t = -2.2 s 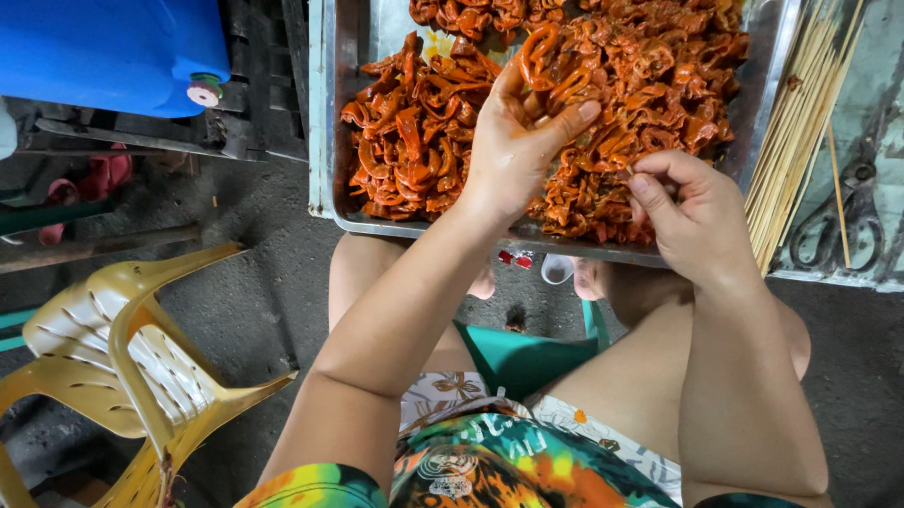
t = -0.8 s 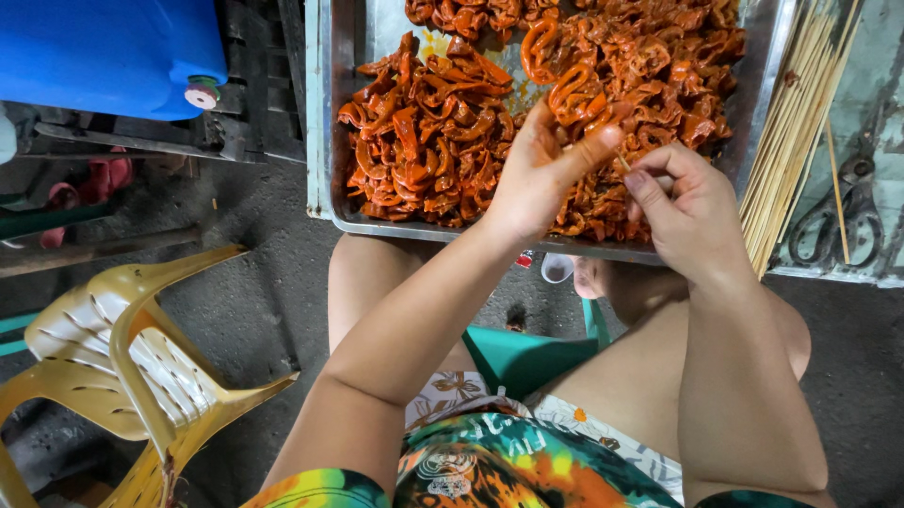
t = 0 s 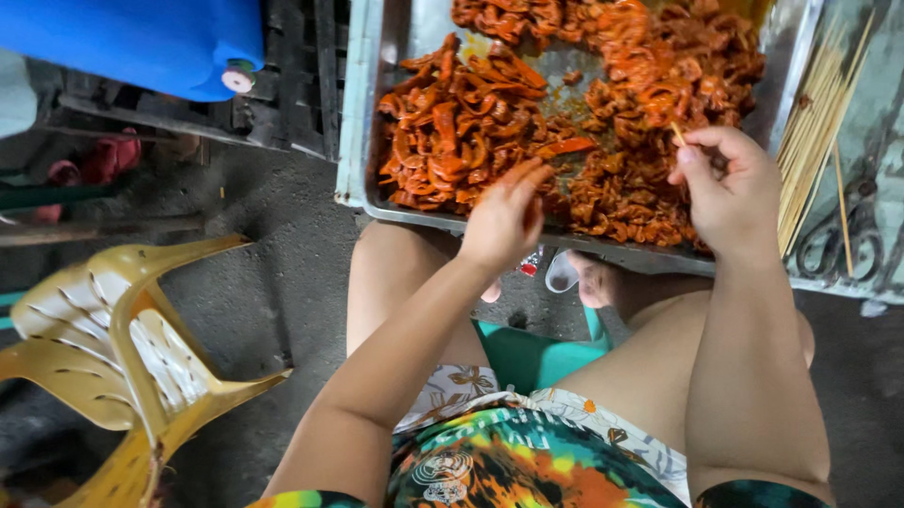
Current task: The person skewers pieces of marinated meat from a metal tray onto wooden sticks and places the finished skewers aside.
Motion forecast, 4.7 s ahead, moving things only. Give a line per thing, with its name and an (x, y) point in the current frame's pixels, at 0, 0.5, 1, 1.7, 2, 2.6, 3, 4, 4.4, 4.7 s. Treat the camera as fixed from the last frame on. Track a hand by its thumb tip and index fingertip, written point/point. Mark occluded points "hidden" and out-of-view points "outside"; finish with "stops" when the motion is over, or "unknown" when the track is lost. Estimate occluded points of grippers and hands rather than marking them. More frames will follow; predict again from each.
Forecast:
wooden skewer loaded with meat: (640, 65) (662, 21) (690, 29) (491, 30) (491, 30) (491, 30) hidden hidden hidden hidden
thin wooden skewer stick: hidden hidden hidden hidden hidden (869, 114) (718, 153) (571, 167) (577, 173) (610, 162)
thin orange meat strip: (568, 147) (568, 147) (568, 147) (568, 147) (568, 147) (568, 147) (543, 164) (513, 127) (532, 135) (578, 138)
left hand: (538, 205)/(545, 165) (598, 256)/(607, 205) (618, 281)/(634, 231) (525, 236)/(519, 190) (535, 228)/(528, 182) (484, 211)/(492, 191) (518, 174)/(525, 153) (524, 136)/(527, 119) (532, 151)/(538, 117) (549, 160)/(551, 105)
right hand: (683, 152)/(682, 148) (766, 5)/outside (832, 17)/outside (740, 187)/(759, 189) (785, 175)/(800, 177) (860, 145)/(845, 126) (716, 167)/(704, 151) (617, 209)/(605, 184) (613, 212)/(602, 186) (643, 198)/(636, 171)

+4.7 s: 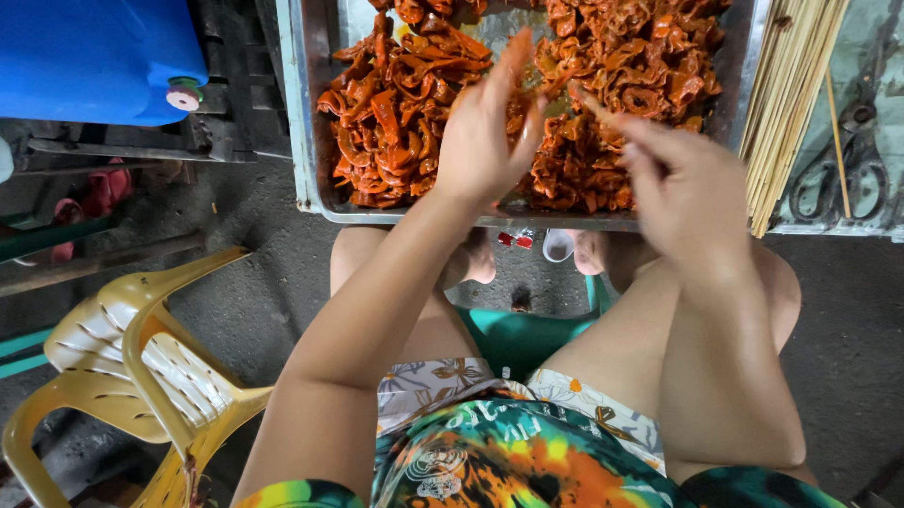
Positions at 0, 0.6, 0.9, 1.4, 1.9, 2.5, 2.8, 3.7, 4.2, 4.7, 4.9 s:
thin wooden skewer stick: (593, 107) (682, 61) (656, 61) (593, 99) (588, 101) (586, 102) (593, 93) (588, 95) (579, 99) (561, 96) (543, 94)
thin orange meat strip: (557, 85) (687, 22) (664, 31) (597, 83) (582, 87) hidden hidden hidden hidden hidden hidden
crumpled marinated meat piece: hidden (519, 24) (518, 41) (533, 63) (539, 68) (563, 60) (569, 65) (556, 64) (547, 68) (531, 44) (500, 41)
left hand: (530, 113)/(526, 51) (531, 40)/(533, 17) (517, 35)/(519, 10) (526, 48)/(533, 22) (541, 54)/(548, 25) (547, 70)/(576, 42) (542, 68)/(539, 15) (519, 53)/(515, 37) (531, 61)/(527, 45) (513, 37)/(528, 17) (482, 36)/(496, 14)
right hand: (632, 144)/(623, 115) (719, 119)/(718, 84) (698, 125)/(695, 93) (649, 152)/(639, 124) (635, 155)/(627, 127) (627, 154)/(619, 126) (629, 147)/(621, 117) (625, 148)/(621, 119) (617, 148)/(614, 119) (605, 150)/(594, 132) (592, 150)/(585, 150)

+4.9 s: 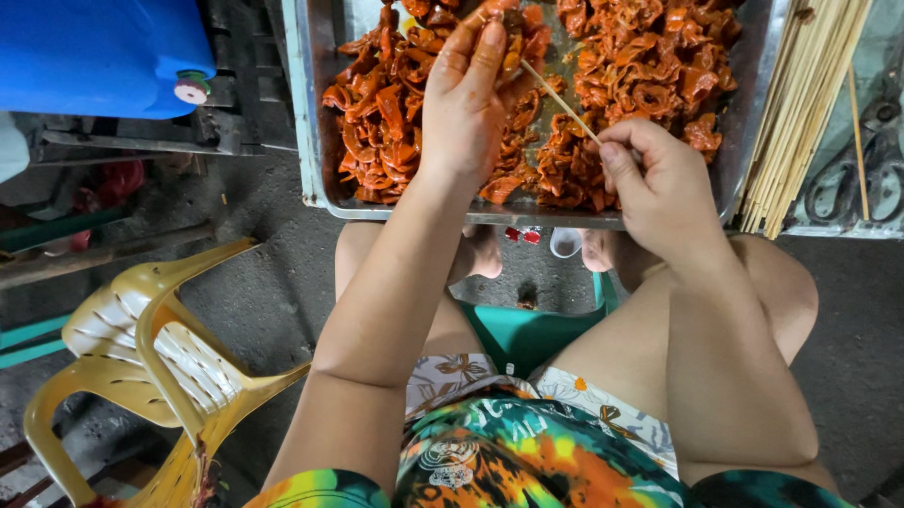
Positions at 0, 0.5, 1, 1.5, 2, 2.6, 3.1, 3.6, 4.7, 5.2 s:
thin wooden skewer stick: (554, 96) (559, 70) (596, 54) (617, 61) (611, 67) (607, 68) (557, 102) (559, 102) (673, 67) (673, 69)
crumpled marinated meat piece: (511, 42) (577, 102) (614, 88) (630, 91) (622, 94) (619, 97) (588, 132) (588, 131) (682, 96) (680, 98)
short marinated meat strip: hidden hidden hidden hidden hidden (485, 70) (484, 51) (487, 47) (549, 31) hidden
left hand: (493, 38)/(507, 15) (529, 102)/(522, 44) (484, 117)/(498, 64) (479, 118)/(473, 57) (451, 137)/(450, 100) (501, 75)/(503, 65) (469, 58)/(479, 46) (482, 55)/(486, 42) (548, 47)/(541, 20) (567, 97)/(572, 80)
right hand: (602, 153)/(596, 153) (614, 143)/(610, 145) (642, 125)/(638, 126) (656, 128)/(652, 131) (652, 133)/(647, 136) (653, 136)/(648, 133) (632, 159)/(626, 146) (631, 159)/(625, 148) (717, 135)/(710, 135) (719, 139)/(711, 138)

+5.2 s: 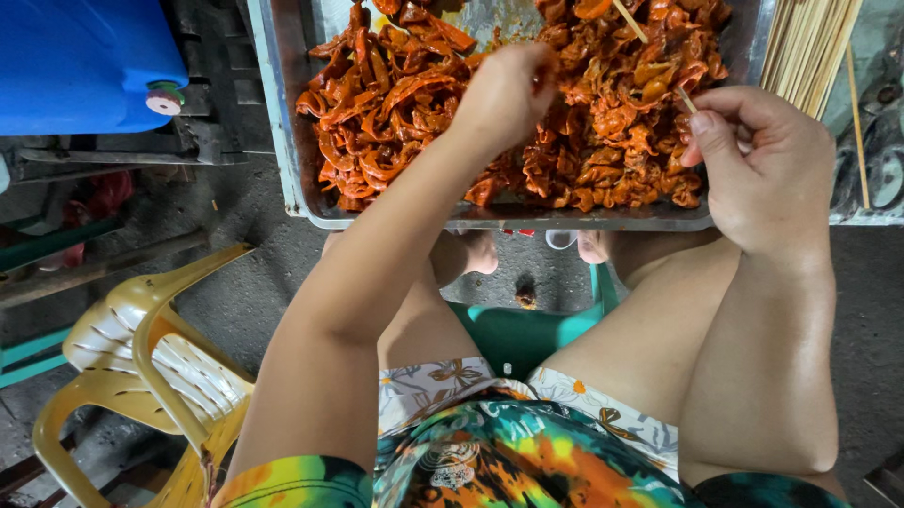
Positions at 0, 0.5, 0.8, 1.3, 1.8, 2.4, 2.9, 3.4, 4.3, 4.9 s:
thin wooden skewer stick: (650, 45) (589, 83) (569, 85) (565, 91) (567, 87) (562, 89) (557, 90) (559, 83) stops
thin orange meat strip: hidden (554, 70) (542, 79) (542, 83) (541, 76) (538, 81) (533, 84) (535, 76) (529, 76) hidden
crumpled marinated meat piece: (660, 76) (621, 117) (610, 121) (606, 125) (607, 120) (603, 124) (599, 121) (600, 114) (594, 112) (589, 114)
long curly marinated meat piece: (545, 78) (493, 51) (484, 46) (495, 47) (503, 48) (488, 29) (480, 22) (476, 31) (482, 36) (513, 53)
left hand: (548, 81)/(552, 63) (470, 41)/(481, 29) (466, 34)/(471, 18) (477, 39)/(479, 22) (498, 61)/(489, 11) (476, 47)/(471, 28) (467, 40)/(458, 9) (466, 39)/(460, 13) (460, 33)/(457, 16) (492, 52)/(501, 30)
right hand: (702, 118)/(694, 117) (670, 148)/(662, 138) (659, 151)/(652, 141) (656, 156)/(648, 143) (654, 154)/(644, 144) (652, 155)/(643, 145) (650, 155)/(643, 145) (648, 147)/(644, 136) (643, 149)/(636, 139) (632, 148)/(626, 136)

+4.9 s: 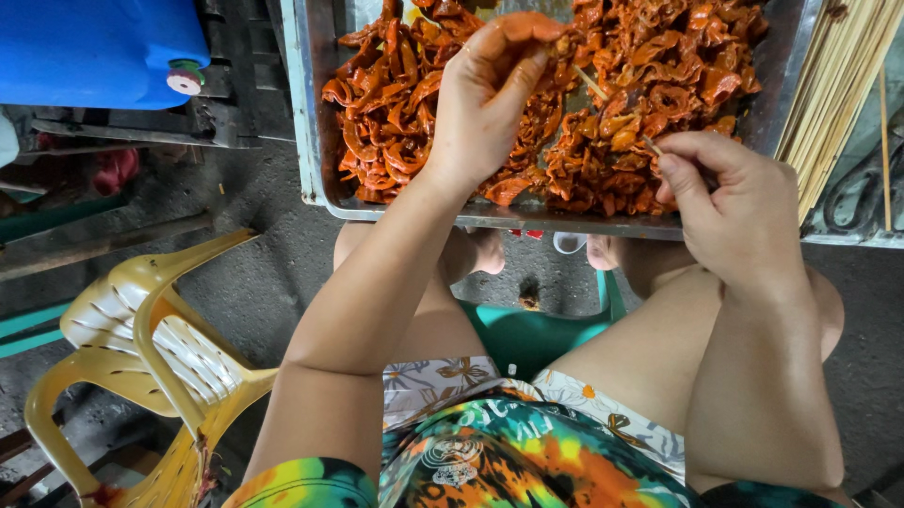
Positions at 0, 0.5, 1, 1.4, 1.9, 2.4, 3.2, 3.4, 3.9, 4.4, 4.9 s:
thin wooden skewer stick: (595, 87) (603, 78) (604, 77) (601, 77) (601, 76) (587, 83) (580, 91) (581, 96) (580, 99) (571, 84) (616, 51)
crumpled marinated meat piece: (626, 121) (633, 116) (635, 114) (631, 114) (630, 115) (617, 118) (614, 129) (614, 132) (605, 132) (601, 128) (644, 96)
long curly marinated meat piece: (559, 54) (555, 42) (551, 34) (567, 37) (566, 32) (542, 34) (539, 54) (541, 59) (564, 72) (574, 77) (613, 54)
left hand: (537, 51)/(550, 30) (529, 45)/(522, 17) (523, 22)/(527, 14) (531, 52)/(545, 14) (534, 21)/(554, 1) (516, 23)/(515, 9) (493, 38)/(512, 15) (497, 46)/(522, 19) (530, 91)/(575, 20) (580, 87)/(586, 55) (510, 165)/(517, 140)
right hand: (667, 158)/(661, 146) (674, 153)/(670, 143) (675, 151)/(671, 139) (673, 155)/(670, 142) (669, 154)/(664, 144) (658, 157)/(655, 144) (660, 160)/(655, 145) (658, 163)/(653, 148) (647, 166)/(642, 156) (639, 159)/(632, 149) (675, 139)/(667, 128)

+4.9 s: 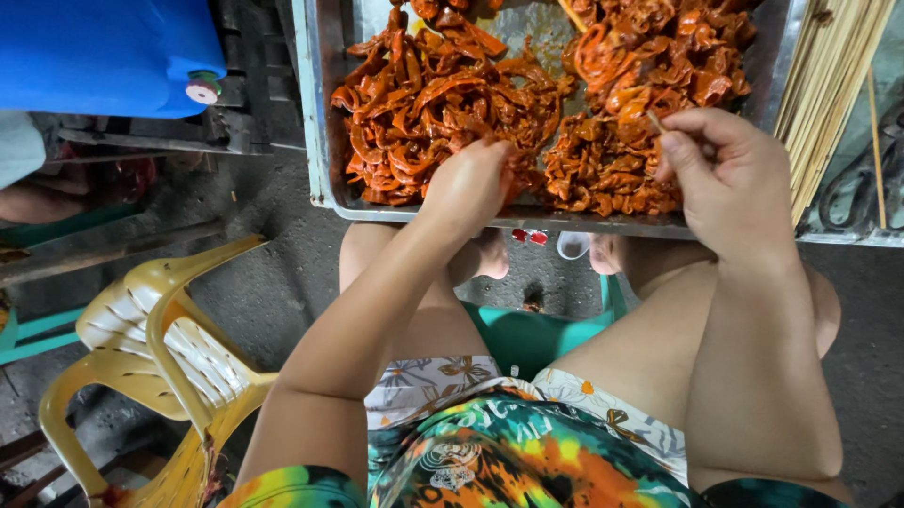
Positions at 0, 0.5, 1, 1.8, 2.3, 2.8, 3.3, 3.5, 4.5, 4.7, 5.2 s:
thin wooden skewer stick: (605, 56) (607, 60) (621, 51) (620, 55) (547, 108) (544, 112) (572, 97) (578, 94) (587, 92) (589, 85) (617, 78)
crumpled marinated meat piece: (633, 99) (635, 104) (646, 96) (644, 97) (584, 140) (581, 147) (601, 130) (605, 128) (616, 127) (619, 121) (642, 117)
long curly marinated meat piece: (602, 59) (602, 63) (617, 51) (615, 55) (550, 110) (547, 113) (569, 96) (575, 94) (584, 91) (587, 85) (611, 75)
small orange meat strip: hidden hidden hidden hidden (474, 85) (484, 69) (521, 61) (524, 56) (536, 52) (539, 46) (560, 31)
left hand: (506, 169)/(513, 145) (423, 113)/(434, 87) (524, 78)/(558, 56) (466, 154)/(466, 144) (460, 105)/(470, 67) (475, 83)/(478, 59) (473, 128)/(476, 101) (473, 142)/(481, 126) (490, 142)/(489, 130) (474, 136)/(469, 116) (518, 126)/(533, 106)
right hand: (664, 140)/(656, 130) (668, 141)/(664, 130) (681, 135)/(677, 124) (678, 138)/(675, 126) (626, 168)/(619, 156) (622, 171)/(616, 159) (644, 161)/(636, 151) (649, 161)/(643, 151) (656, 159)/(650, 149) (659, 156)/(653, 147) (680, 152)/(673, 147)

